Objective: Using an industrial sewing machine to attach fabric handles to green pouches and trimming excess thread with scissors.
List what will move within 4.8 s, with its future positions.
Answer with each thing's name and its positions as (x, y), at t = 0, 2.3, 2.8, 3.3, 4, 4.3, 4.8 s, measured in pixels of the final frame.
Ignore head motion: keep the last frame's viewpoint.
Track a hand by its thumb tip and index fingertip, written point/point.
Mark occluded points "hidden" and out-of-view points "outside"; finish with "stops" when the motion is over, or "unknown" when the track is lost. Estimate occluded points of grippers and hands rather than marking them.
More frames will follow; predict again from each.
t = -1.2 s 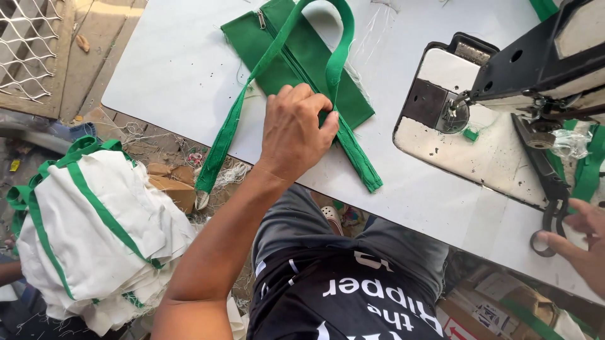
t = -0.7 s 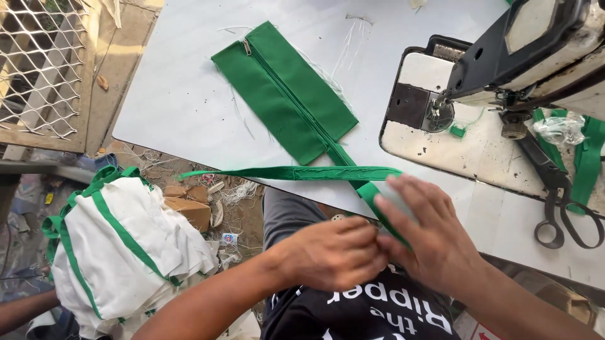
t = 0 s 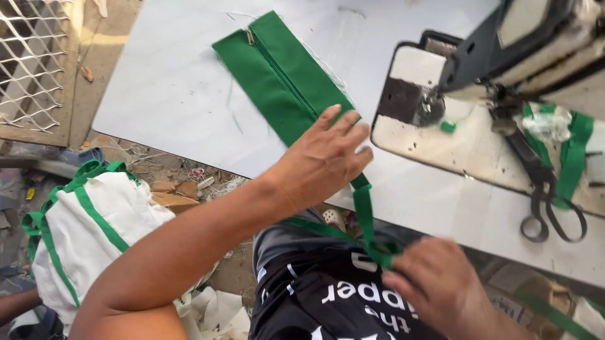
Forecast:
green zippered pouch with long strap: (285, 83) (275, 93) (271, 87) (294, 66) (289, 73) stops
left hand: (358, 156)/(356, 158) (289, 208)/(326, 190) (333, 218)/(332, 178) (343, 220)/(329, 182) (327, 216)/(336, 179) (329, 215)/(334, 176) (335, 218)/(329, 179)

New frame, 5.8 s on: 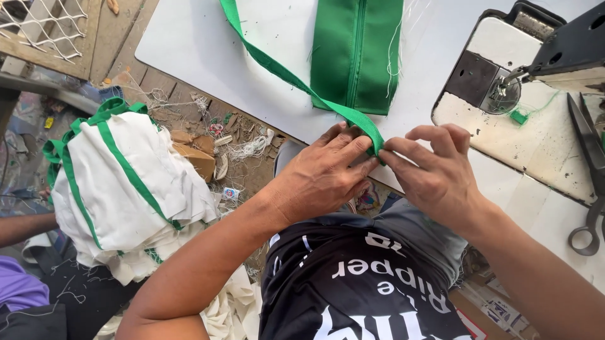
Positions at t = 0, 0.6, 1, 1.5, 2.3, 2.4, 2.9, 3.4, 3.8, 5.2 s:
green zippered pouch with long strap: (357, 47) (354, 61) (379, 90) (413, 86) (416, 68) (418, 68) (423, 63) (427, 68) (427, 68) (398, 35)
left hand: (373, 181)/(379, 156) (366, 169)/(377, 157) (408, 206)/(424, 172) (443, 207)/(445, 192) (457, 171)/(453, 165) (455, 170)/(450, 165) (461, 159)/(458, 167) (457, 161)/(453, 175) (462, 166)/(459, 178) (309, 65)/(314, 80)
right hand: (386, 159)/(384, 157) (379, 205)/(384, 158) (431, 209)/(429, 173) (453, 200)/(455, 197) (465, 174)/(479, 161) (467, 172)/(479, 160) (472, 172)/(486, 160) (467, 180)/(480, 162) (466, 182)/(480, 163) unknown

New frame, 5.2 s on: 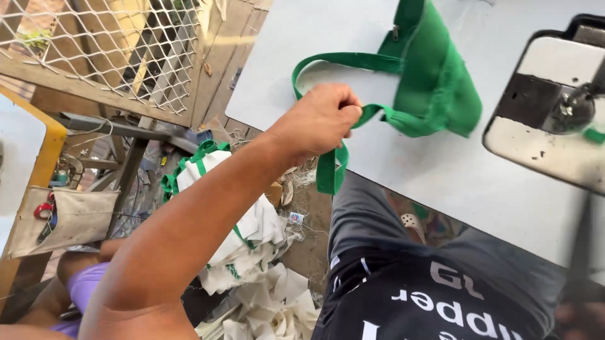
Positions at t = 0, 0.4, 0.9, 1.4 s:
green zippered pouch with long strap: (430, 76) (419, 84) (390, 88) (398, 93)
large black scissors: hidden (406, 208) (415, 198) (428, 204)
left hand: (352, 109)/(357, 120) (354, 127)/(358, 139) (352, 123)/(358, 136) (370, 122)/(374, 141)

